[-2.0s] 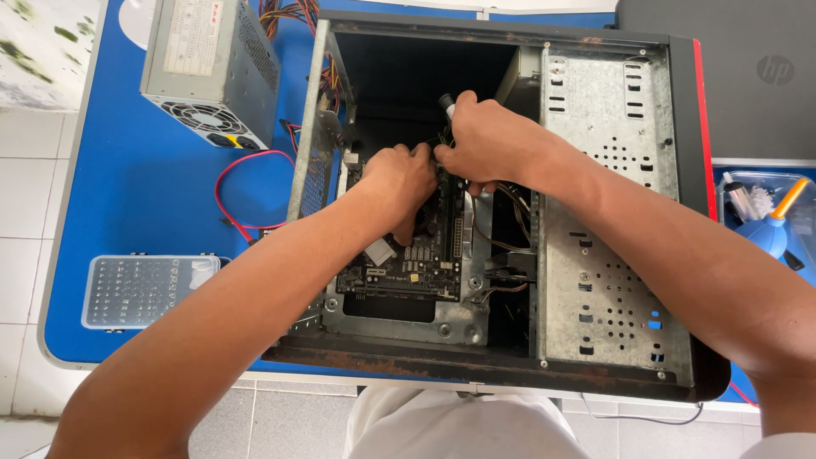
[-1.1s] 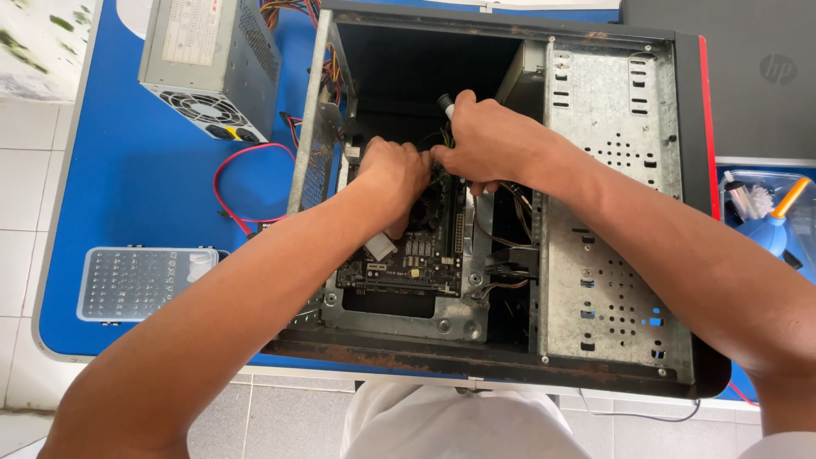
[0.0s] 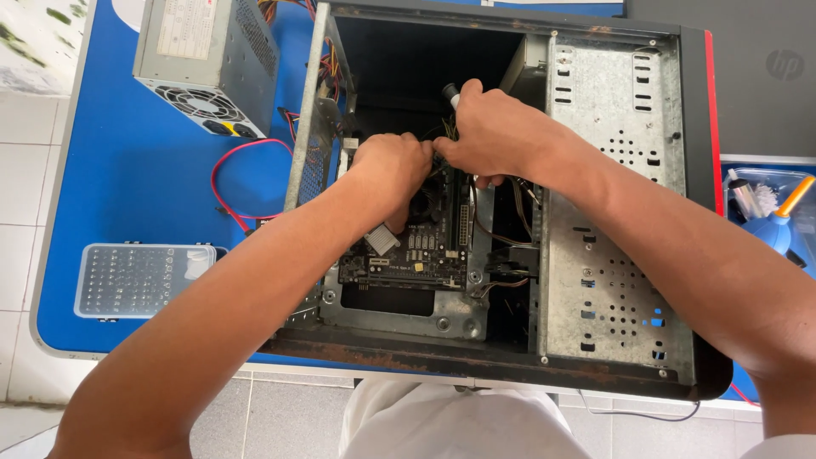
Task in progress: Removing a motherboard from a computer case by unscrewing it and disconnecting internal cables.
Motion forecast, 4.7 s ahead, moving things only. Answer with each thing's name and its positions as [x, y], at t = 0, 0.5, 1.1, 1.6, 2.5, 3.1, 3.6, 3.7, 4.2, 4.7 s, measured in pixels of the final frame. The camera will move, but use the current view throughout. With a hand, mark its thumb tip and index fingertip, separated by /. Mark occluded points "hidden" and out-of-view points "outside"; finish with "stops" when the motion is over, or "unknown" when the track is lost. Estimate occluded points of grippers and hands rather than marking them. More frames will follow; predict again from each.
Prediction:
black motherboard with CPU fan: [408, 215] [411, 209] [411, 206] [411, 201] [414, 192] [410, 196] [422, 192] [421, 189] [421, 179] [424, 174]
black and silver screwdriver: [478, 135] [486, 133] [494, 141] [494, 135] [498, 110] [495, 113] [510, 106] [513, 103] [526, 88] [536, 85]
left hand: [398, 232]/[423, 147] [392, 223]/[416, 151] [393, 219]/[415, 149] [399, 224]/[417, 134] [408, 218]/[416, 113] [406, 223]/[417, 116] [414, 219]/[426, 115] [413, 215]/[431, 100] [415, 196]/[436, 76] [414, 191]/[440, 57]
right hand: [437, 140]/[468, 130] [446, 135]/[474, 127] [458, 138]/[474, 135] [452, 128]/[473, 117] [445, 101]/[482, 118] [443, 109]/[481, 128] [458, 102]/[495, 107] [461, 98]/[504, 97] [474, 89]/[500, 105] [482, 83]/[525, 72]

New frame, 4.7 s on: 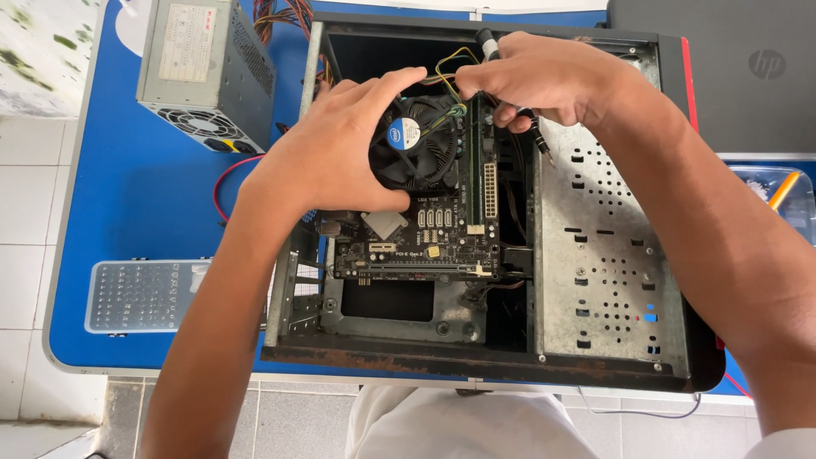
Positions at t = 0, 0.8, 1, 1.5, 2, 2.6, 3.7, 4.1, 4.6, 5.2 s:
black motherboard with CPU fan: [413, 184] [408, 176] [412, 187] [412, 199] [408, 205] [411, 207] [366, 209] [367, 202] [364, 207] [364, 193]
black and silver screwdriver: [516, 94] [523, 88] [529, 96] [530, 102] [528, 101] [530, 103] [531, 106] [518, 135] [504, 135] [485, 135]
left hand: [404, 200]/[423, 71] [399, 188]/[329, 38] [390, 193]/[315, 69] [358, 184]/[290, 99] [366, 222]/[305, 124] [363, 214]/[300, 125] [324, 215]/[247, 117] [326, 197]/[248, 104] [311, 202]/[248, 117] [294, 196]/[237, 127]
right hand: [465, 94]/[504, 82] [465, 74]/[494, 68] [467, 79]/[504, 64] [468, 86]/[503, 67] [454, 76]/[478, 89] [457, 79]/[473, 85] [461, 72]/[476, 95] [454, 120]/[464, 113] [429, 160]/[427, 162] [424, 105]/[438, 131]

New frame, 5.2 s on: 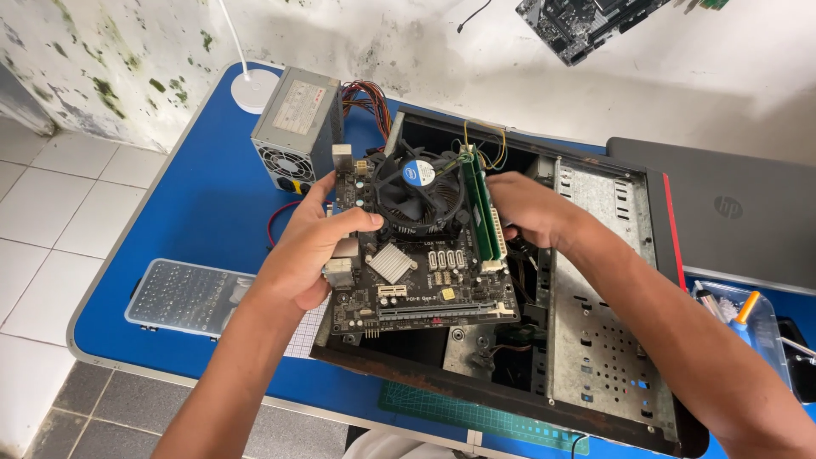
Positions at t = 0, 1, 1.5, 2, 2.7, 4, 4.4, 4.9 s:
black motherboard with CPU fan: [418, 240] [334, 238] [266, 236] [180, 212] [154, 215] [184, 202] [200, 208] [208, 211]
black and silver screwdriver: [515, 217] [437, 197] [361, 184] [297, 202] [251, 207] [259, 196] [270, 203] [275, 210]
left hand: [389, 222]/[339, 172] [302, 228]/[259, 164] [209, 212]/[180, 165] [128, 182]/[113, 132] [120, 186]/[111, 168] [151, 175]/[146, 156] [176, 183]/[164, 167] [192, 185]/[172, 172]
right hand: [472, 186]/[478, 207] [385, 211]/[426, 226] [323, 203]/[357, 216] [245, 190]/[269, 201] [213, 196]/[234, 191] [225, 184]/[238, 197] [236, 189]/[247, 202] [244, 196]/[254, 206]

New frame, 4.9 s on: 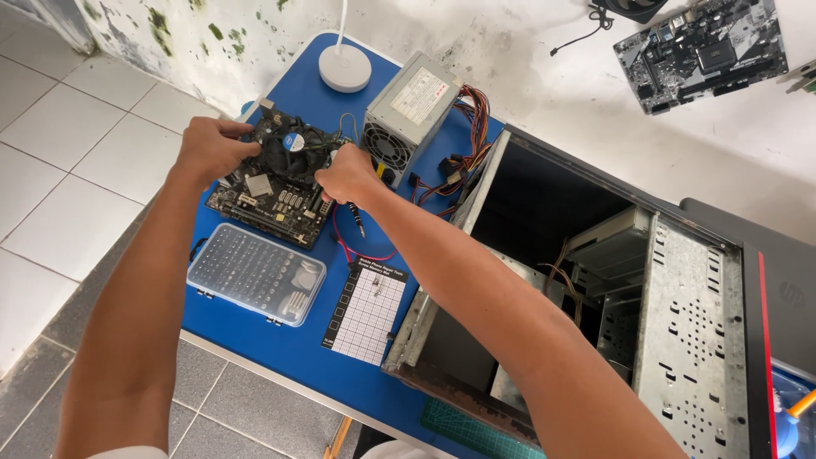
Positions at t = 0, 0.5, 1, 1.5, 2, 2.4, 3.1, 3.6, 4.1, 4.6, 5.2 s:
black motherboard with CPU fan: [278, 179] [281, 180] [278, 184] [295, 181] stops
black and silver screwdriver: [348, 194] [353, 197] [363, 212] [506, 166] [721, 256] [758, 288] [772, 303] [793, 343] [781, 355] [783, 360] [815, 389]
left hand: [267, 148]/[247, 130] [260, 148]/[255, 132] [264, 131]/[262, 122] [476, 102]/[478, 96] [711, 212]/[732, 204] [765, 295]/[777, 244] [718, 354]/[722, 339] [729, 387]/[730, 371] [730, 404]/[731, 385] [743, 412]/[739, 394] [745, 416]/[747, 406]
right hand: [321, 172]/[330, 185] [328, 175]/[331, 189] [329, 183]/[332, 203] [486, 117]/[461, 141] [718, 208]/[687, 232] [811, 231]/[739, 245] outside/[764, 289] outside/[795, 316] outside/[777, 346] outside/[786, 368] outside/[814, 412]

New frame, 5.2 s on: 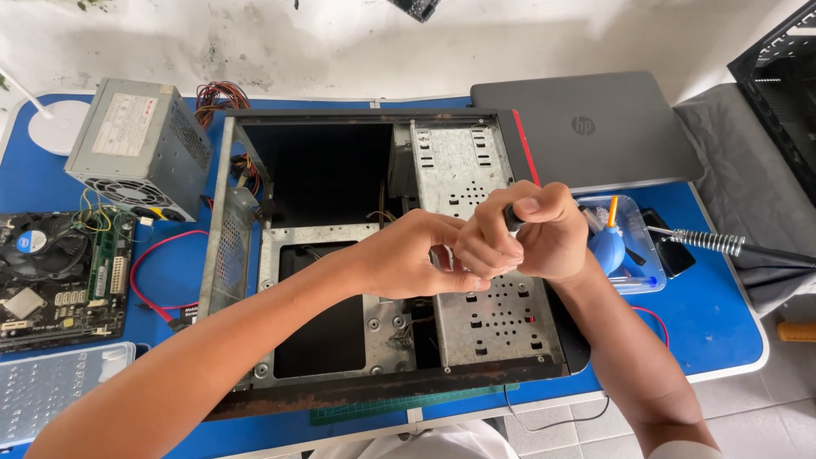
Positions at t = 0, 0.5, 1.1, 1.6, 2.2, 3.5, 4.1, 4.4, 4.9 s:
left hand: [486, 285]/[492, 272] [493, 283]/[493, 266] [496, 284]/[486, 270] [483, 292]/[487, 269] [475, 299]/[481, 285] [481, 293]/[485, 285] [477, 293]/[475, 284] stops
right hand: [518, 205]/[518, 254] [515, 187]/[516, 239] [514, 197]/[509, 242] [515, 172]/[491, 228] [500, 237]/[543, 241] [536, 222]/[549, 240] [540, 180]/[529, 217] [533, 198]/[510, 220] [470, 244]/[536, 212]

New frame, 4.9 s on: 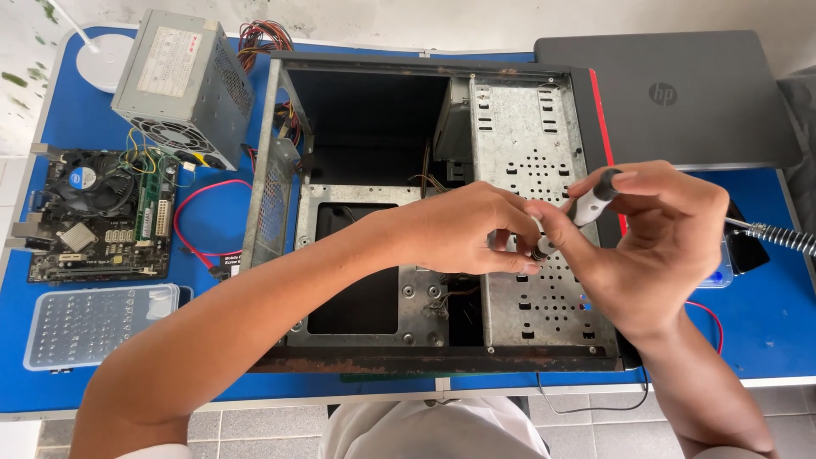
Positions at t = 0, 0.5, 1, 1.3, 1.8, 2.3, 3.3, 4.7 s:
black and silver screwdriver: [576, 217] [572, 229] [576, 227] [577, 227] [574, 237] [581, 226] [580, 226] [577, 236]
left hand: [534, 273]/[528, 267] [522, 267]/[520, 252] [520, 268]/[531, 250] [517, 265]/[526, 251] [513, 264]/[524, 249] [516, 263]/[528, 246] [502, 244]/[515, 232] [502, 244]/[509, 233]
right hand: [536, 218]/[629, 189] [568, 241]/[611, 195] [559, 238]/[622, 194] [551, 247]/[635, 196] [564, 249]/[609, 205] [554, 236]/[647, 193] [573, 237]/[628, 189] [609, 235]/[622, 203]

